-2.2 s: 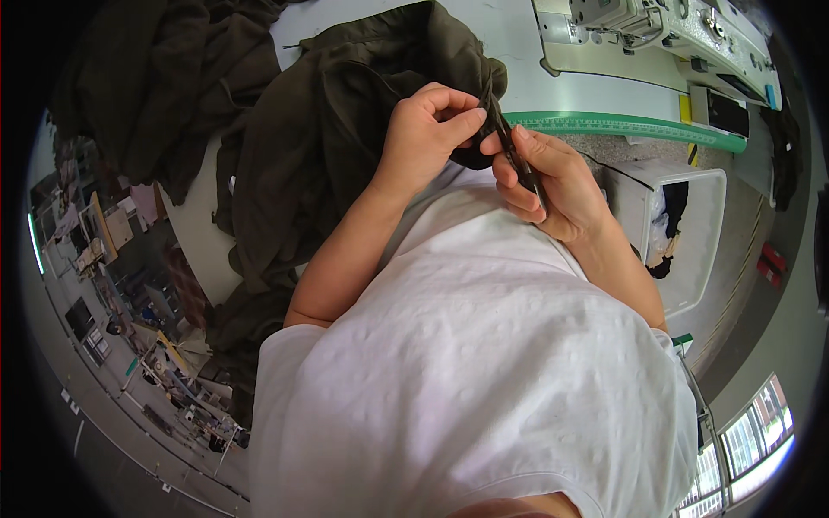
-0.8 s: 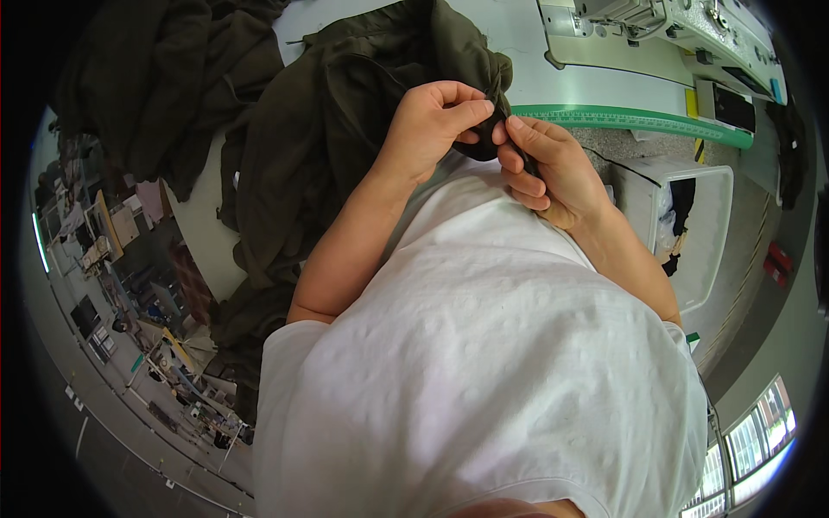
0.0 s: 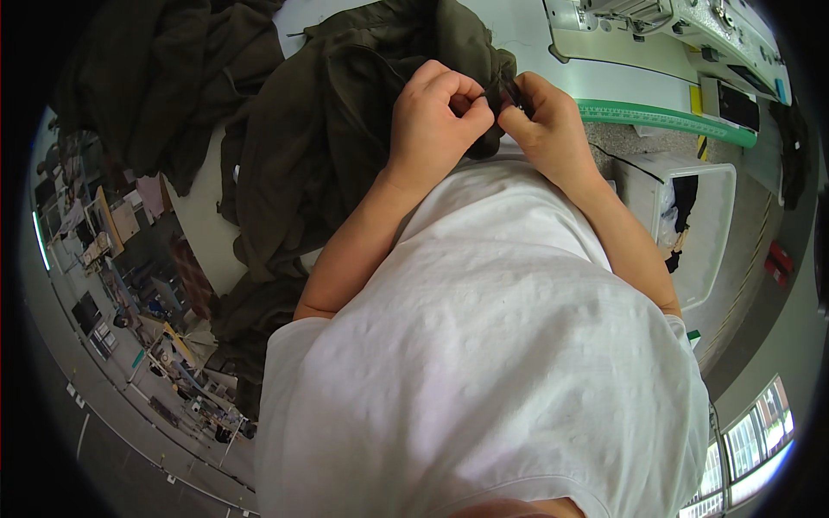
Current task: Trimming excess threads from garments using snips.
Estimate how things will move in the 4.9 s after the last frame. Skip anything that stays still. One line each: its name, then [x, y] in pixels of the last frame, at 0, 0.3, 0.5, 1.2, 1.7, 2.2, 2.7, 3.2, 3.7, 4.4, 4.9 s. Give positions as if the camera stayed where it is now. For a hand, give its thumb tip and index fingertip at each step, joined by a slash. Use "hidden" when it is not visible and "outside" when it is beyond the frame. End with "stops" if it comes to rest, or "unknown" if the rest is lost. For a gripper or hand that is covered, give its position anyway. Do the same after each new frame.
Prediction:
black thread snips: [517, 96] [512, 94] [512, 94] [525, 136] [523, 134] [524, 136] [536, 106] [526, 96] [536, 125] stops
left hand: [483, 104]/[477, 97] [478, 102]/[471, 97] [484, 103]/[477, 99] [493, 100]/[488, 101] [494, 98]/[491, 102] [496, 99]/[493, 103] [495, 104]/[491, 103] [485, 94]/[477, 90] [497, 99]/[490, 94] stops
right hand: [506, 108]/[508, 106] [502, 109]/[498, 104] [503, 109]/[500, 105] [530, 112]/[497, 129] [526, 111]/[498, 126] [525, 114]/[506, 126] [517, 102]/[517, 109] [513, 103]/[517, 101] [543, 100]/[515, 111] [529, 109]/[506, 121] [533, 107]/[516, 121]

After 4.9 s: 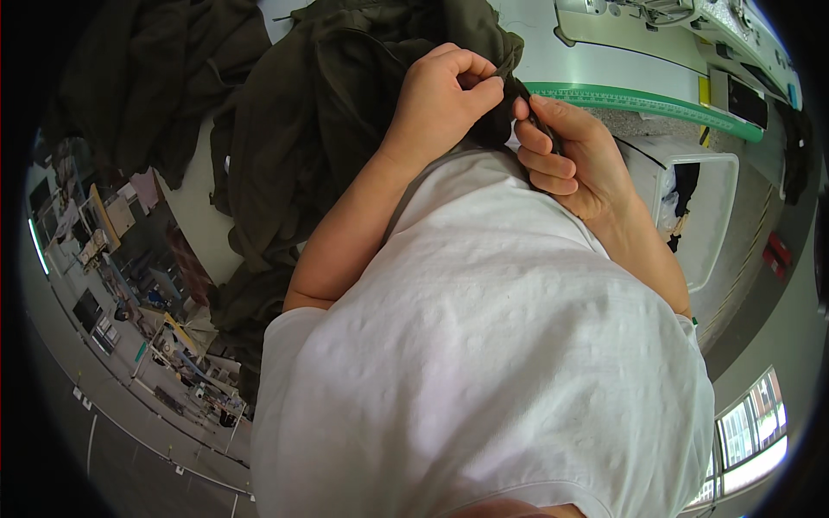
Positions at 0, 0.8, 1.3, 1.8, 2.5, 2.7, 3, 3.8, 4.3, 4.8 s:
black thread snips: [540, 123] [536, 87] [536, 122] [533, 123] [539, 91] [525, 90] [524, 82] outside outside outside
dark olive garment: [337, 106] [334, 108] [337, 107] [336, 108] [334, 108] [333, 108] [324, 113] [280, 129] [263, 125] [250, 122]
right hand: [541, 98]/[521, 113] [512, 90]/[517, 87] [540, 101]/[512, 113] [533, 101]/[510, 112] [516, 84]/[517, 88] [504, 92]/[509, 93] [495, 93]/[500, 90] [474, 6]/outside outside outside

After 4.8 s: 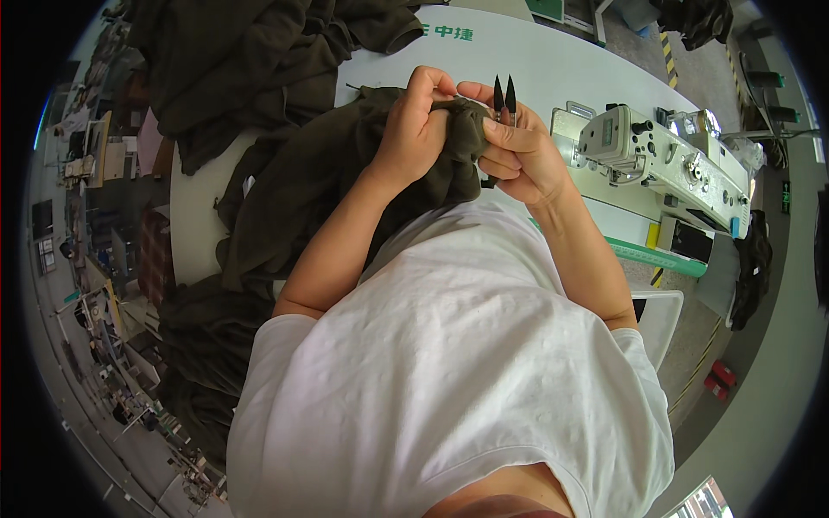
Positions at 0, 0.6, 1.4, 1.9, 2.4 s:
black thread snips: [505, 117] [512, 144] [540, 163] [539, 152] [550, 151]
dark olive garment: [332, 171] [336, 171] [356, 169] [353, 177] [346, 175]
left hand: [441, 109]/[448, 90] [451, 127]/[461, 119] [495, 171]/[502, 161] [493, 170]/[490, 163] [506, 149]/[510, 128]
right hand: [485, 122]/[462, 91] [490, 150]/[471, 105] [511, 158]/[510, 150] [506, 146]/[511, 139] [513, 156]/[515, 140]

